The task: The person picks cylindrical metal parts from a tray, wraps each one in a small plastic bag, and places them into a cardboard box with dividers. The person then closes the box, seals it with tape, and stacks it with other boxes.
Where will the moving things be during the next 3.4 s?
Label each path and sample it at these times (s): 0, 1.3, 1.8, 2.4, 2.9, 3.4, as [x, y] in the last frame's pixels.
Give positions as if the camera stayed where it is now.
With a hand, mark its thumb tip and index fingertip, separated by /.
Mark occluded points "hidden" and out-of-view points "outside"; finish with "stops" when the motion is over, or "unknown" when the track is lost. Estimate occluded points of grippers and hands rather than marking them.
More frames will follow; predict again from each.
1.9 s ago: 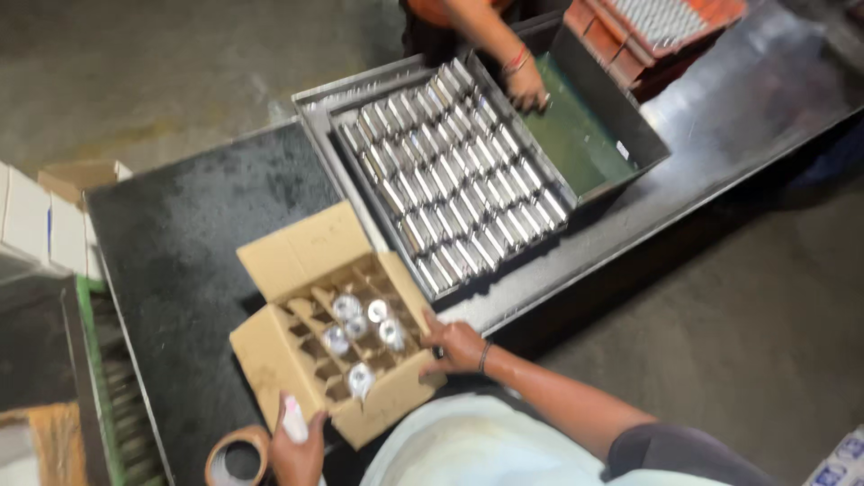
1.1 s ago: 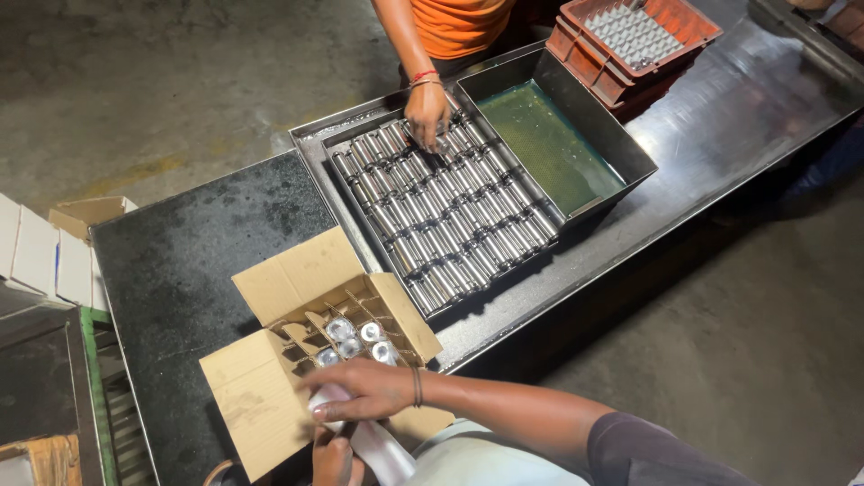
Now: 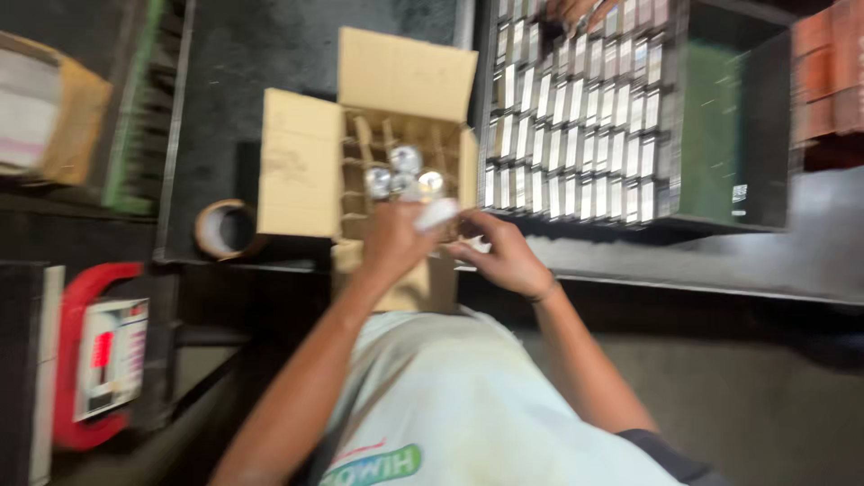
bundle of plastic bags with pink stripe: [432, 216] [413, 237] [383, 252] [335, 273] [367, 255] [373, 235]
shiny metal cylinder: hidden [456, 240] [436, 279] [403, 237] stops
small clear plastic bag: hidden [415, 203] [433, 274] [403, 237] stops
small clear plastic bag: hidden hidden hidden hidden [413, 225] [394, 262]
left hand: [447, 230]/[438, 224] [431, 231]/[425, 220] [403, 242]/[402, 240] [359, 242]/[354, 233] [371, 221]/[385, 212] [394, 236]/[388, 219]
right hand: [450, 250]/[456, 222] [462, 252]/[467, 251] [450, 270]/[434, 272] [430, 264]/[431, 224] [431, 219]/[439, 234] [477, 234]/[491, 206]

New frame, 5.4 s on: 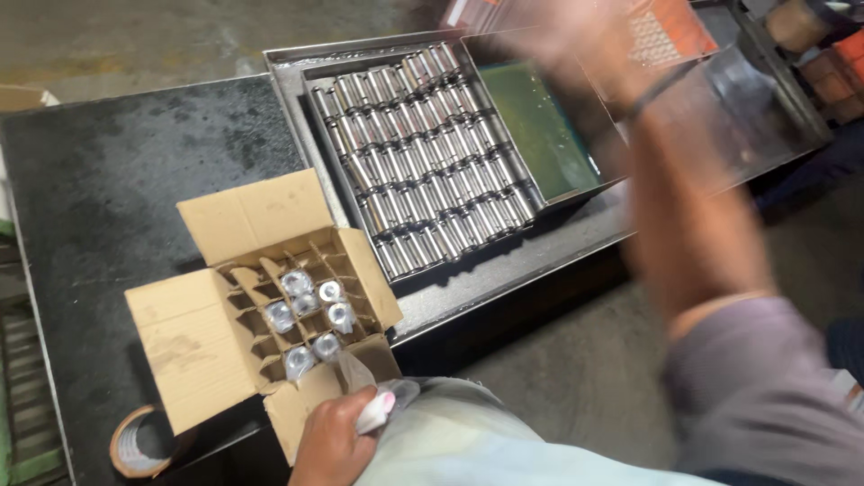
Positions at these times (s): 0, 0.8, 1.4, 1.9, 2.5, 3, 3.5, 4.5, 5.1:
bundle of plastic bags with pink stripe: [374, 412] [262, 452] [317, 388] [310, 342] [319, 337] [311, 376] [276, 434] [305, 351] [324, 344]
shiny metal cylinder: hidden hidden hidden hidden [436, 303] [362, 360] [297, 337] [282, 342] [282, 342]
small clear plastic bag: [359, 378] [312, 334] hidden hidden hidden hidden hidden hidden hidden
small clear plastic bag: hidden hidden [312, 353] [345, 324] [354, 308] [354, 357] [299, 344] [282, 342] [282, 342]
small clear plastic bag: hidden hidden hidden hidden hidden hidden hidden [336, 335] [339, 312]
left hand: [379, 417]/[380, 391] [256, 405]/[262, 411] [288, 359]/[292, 343] [334, 342]/[322, 345] [336, 328]/[327, 328] [318, 339]/[327, 340] [266, 400]/[272, 390] [327, 351]/[317, 346] [344, 338]/[330, 333]
right hand: [458, 104]/[439, 80] [321, 347]/[313, 325] [321, 343]/[326, 335] [396, 307]/[400, 267] [451, 304]/[446, 317] [360, 358]/[352, 343] [293, 341]/[292, 315] [407, 333]/[408, 304] [396, 255]/[415, 269]

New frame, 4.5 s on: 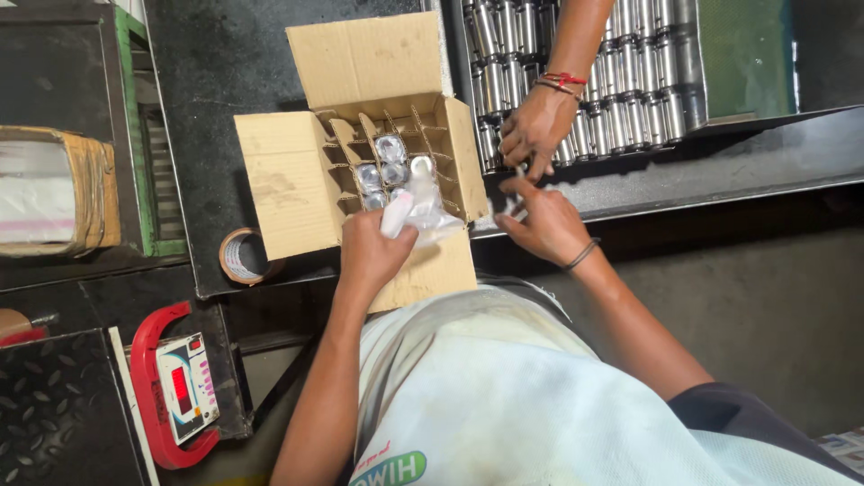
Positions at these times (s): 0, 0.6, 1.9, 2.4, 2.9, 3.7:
bundle of plastic bags with pink stripe: [396, 216] [415, 215] [358, 286] [338, 293] [343, 270] [372, 215]
shiny metal cylinder: hidden [517, 140] [432, 240] [359, 130] [364, 145] [359, 149]
small clear plastic bag: [429, 209] [438, 186] [415, 245] [356, 141] [365, 149] [359, 149]
left hand: [417, 223]/[407, 214] [436, 214]/[423, 205] [369, 251]/[376, 256] [334, 253]/[337, 254] [342, 248]/[351, 237] [393, 219]/[380, 216]
right hand: [497, 227]/[506, 197] [506, 140]/[521, 161] [434, 231]/[423, 214] [355, 119]/[352, 110] [358, 154]/[356, 150] [456, 195]/[469, 162]

